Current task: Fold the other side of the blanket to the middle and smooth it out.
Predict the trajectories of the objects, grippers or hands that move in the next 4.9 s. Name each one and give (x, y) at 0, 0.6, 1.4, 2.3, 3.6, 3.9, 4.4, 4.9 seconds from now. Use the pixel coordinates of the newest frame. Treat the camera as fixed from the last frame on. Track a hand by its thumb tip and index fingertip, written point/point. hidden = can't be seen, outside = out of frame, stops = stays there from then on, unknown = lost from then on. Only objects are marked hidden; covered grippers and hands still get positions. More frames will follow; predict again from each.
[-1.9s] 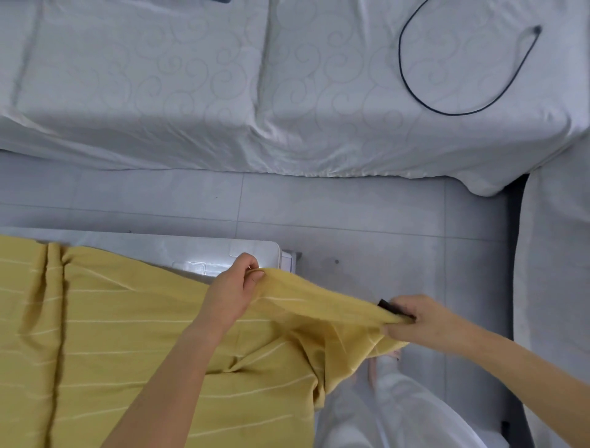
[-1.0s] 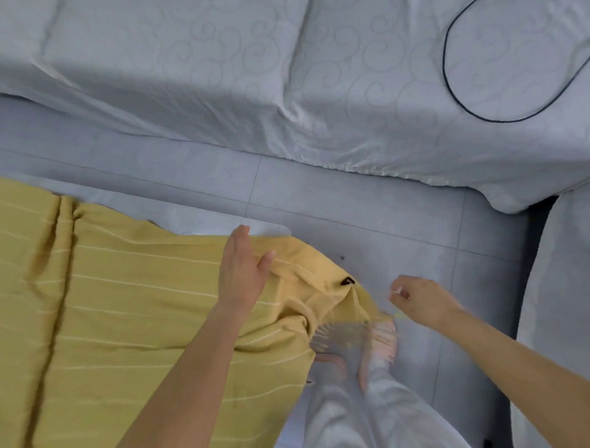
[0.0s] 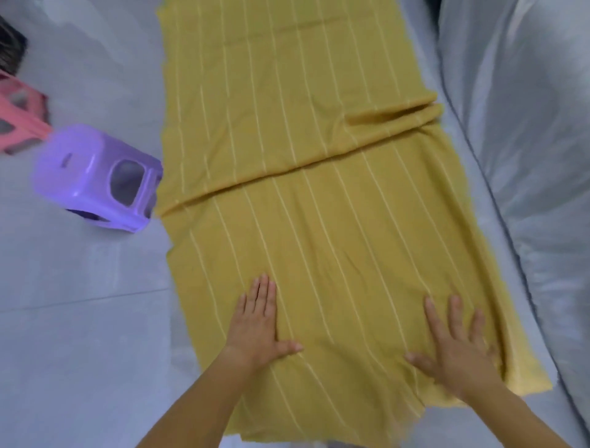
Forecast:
yellow striped fringed blanket: (309, 189) (302, 182) (289, 161) (290, 123) (296, 131) (292, 123) (295, 141) (303, 185)
left hand: (304, 343)/(267, 278) (260, 433)/(247, 345) (261, 225)/(235, 185) (246, 154)/(228, 119) (253, 194)/(231, 148) (246, 159)/(225, 117) (255, 177)/(236, 147) (259, 317)/(245, 282)
right hand: (402, 348)/(431, 298) (448, 391)/(442, 358) (333, 193)/(353, 157) (330, 136)/(345, 97) (351, 157)/(359, 108) (340, 122)/(347, 80) (345, 149)/(354, 120) (400, 274)/(413, 240)

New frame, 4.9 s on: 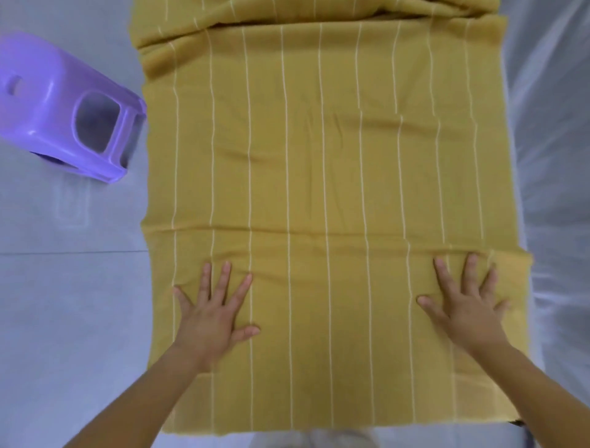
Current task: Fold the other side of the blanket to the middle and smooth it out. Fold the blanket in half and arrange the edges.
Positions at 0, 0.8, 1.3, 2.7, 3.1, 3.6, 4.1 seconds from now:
yellow striped fringed blanket: (324, 176) (328, 202) (329, 198) (334, 245) (334, 268) (335, 304) outside
left hand: (260, 323)/(245, 278) (238, 377)/(226, 333) (227, 403)/(218, 344) (185, 435)/(201, 400) (234, 425)/(223, 374) (211, 446)/(219, 414) outside
right hand: (421, 297)/(440, 259) (432, 358)/(441, 313) (462, 387)/(461, 341) (520, 419)/(482, 386) (464, 416)/(459, 372) (503, 446)/(485, 408) outside

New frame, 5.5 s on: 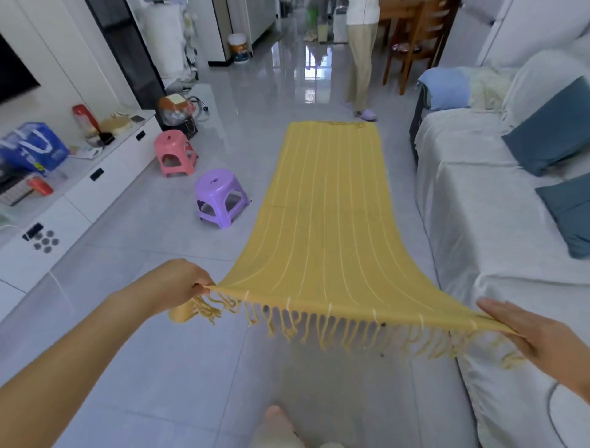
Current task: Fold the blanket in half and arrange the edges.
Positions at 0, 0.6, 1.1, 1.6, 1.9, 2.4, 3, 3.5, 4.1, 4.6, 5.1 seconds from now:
yellow striped fringed blanket: (327, 217) (325, 252) (323, 258) (322, 263) (321, 266) (328, 224) (305, 179) (294, 161) (309, 134) (325, 117) hidden
left hand: (205, 290)/(213, 288) (181, 333)/(187, 330) unknown
right hand: (495, 327)/(476, 301) (566, 401)/(530, 352) unknown

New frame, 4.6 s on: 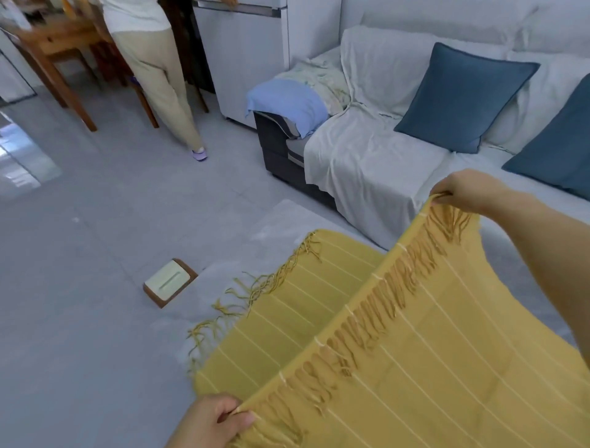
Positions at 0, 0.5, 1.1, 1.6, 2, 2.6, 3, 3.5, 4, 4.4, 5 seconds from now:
yellow striped fringed blanket: (415, 356) hidden hidden (301, 320) (302, 311) (354, 345) (389, 374) (424, 414) outside (451, 447) (430, 431)

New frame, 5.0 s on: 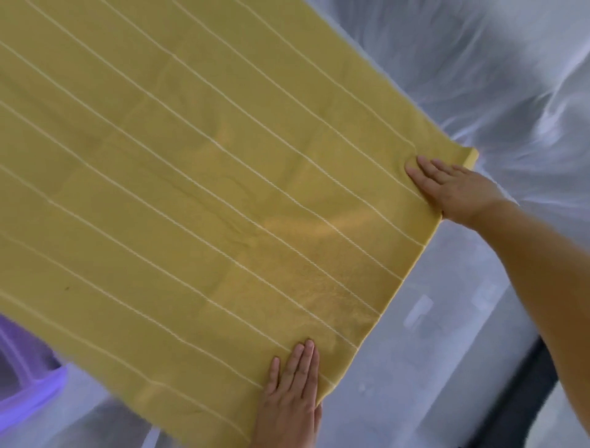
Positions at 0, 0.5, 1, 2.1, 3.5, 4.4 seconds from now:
yellow striped fringed blanket: (203, 194) (192, 184) (223, 221) (233, 221) outside outside
left hand: (313, 395)/(308, 351) (312, 389)/(308, 348) (332, 380)/(293, 345) (281, 393)/(291, 413) outside outside
right hand: (431, 214)/(411, 161) (426, 229)/(411, 163) (424, 227)/(415, 173) (450, 197)/(434, 190) (342, 96)/(336, 51) outside

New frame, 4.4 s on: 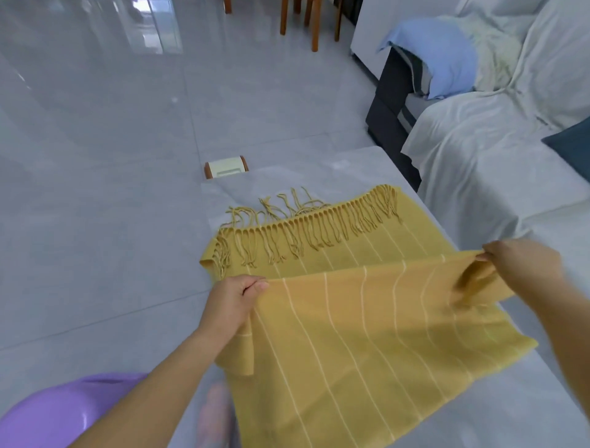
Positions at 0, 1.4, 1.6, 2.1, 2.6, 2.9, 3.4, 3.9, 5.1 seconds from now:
yellow striped fringed blanket: (355, 309) (334, 253) (338, 262) (344, 260) (341, 264) (334, 276) (329, 293) (339, 293) (379, 350)
left hand: (265, 282)/(267, 278) (271, 233)/(266, 215) (304, 261)/(301, 240) (316, 244)/(309, 225) (317, 241)/(306, 223) (332, 312)/(315, 290) (348, 421)/(324, 364) (304, 419)/(304, 379) outside/(268, 433)
right hand: (479, 252)/(486, 257) (366, 220)/(369, 211) (370, 238)/(373, 229) (386, 209)/(398, 196) (375, 222)/(384, 207) (408, 289)/(405, 266) (437, 368)/(416, 309) (468, 332)/(441, 320) (517, 413)/(492, 391)

